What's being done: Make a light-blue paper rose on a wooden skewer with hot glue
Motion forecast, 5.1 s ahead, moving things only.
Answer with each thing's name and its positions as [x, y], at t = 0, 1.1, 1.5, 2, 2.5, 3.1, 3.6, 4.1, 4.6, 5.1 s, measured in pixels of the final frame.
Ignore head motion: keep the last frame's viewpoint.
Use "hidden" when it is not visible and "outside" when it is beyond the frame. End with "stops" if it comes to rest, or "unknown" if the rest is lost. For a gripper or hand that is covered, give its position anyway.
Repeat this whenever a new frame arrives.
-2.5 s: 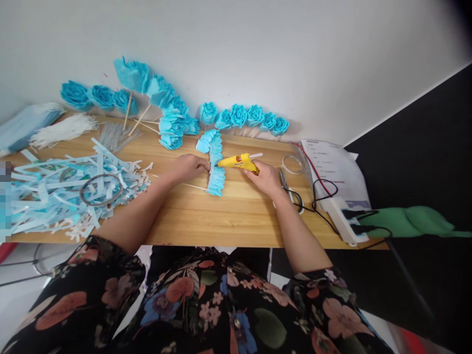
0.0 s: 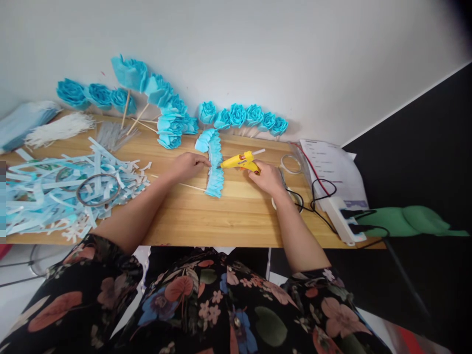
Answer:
yellow hot glue gun: [243, 161] [249, 153] [243, 159] [243, 159] [242, 162] [246, 157] [240, 163] [243, 160] [242, 162] [248, 158]

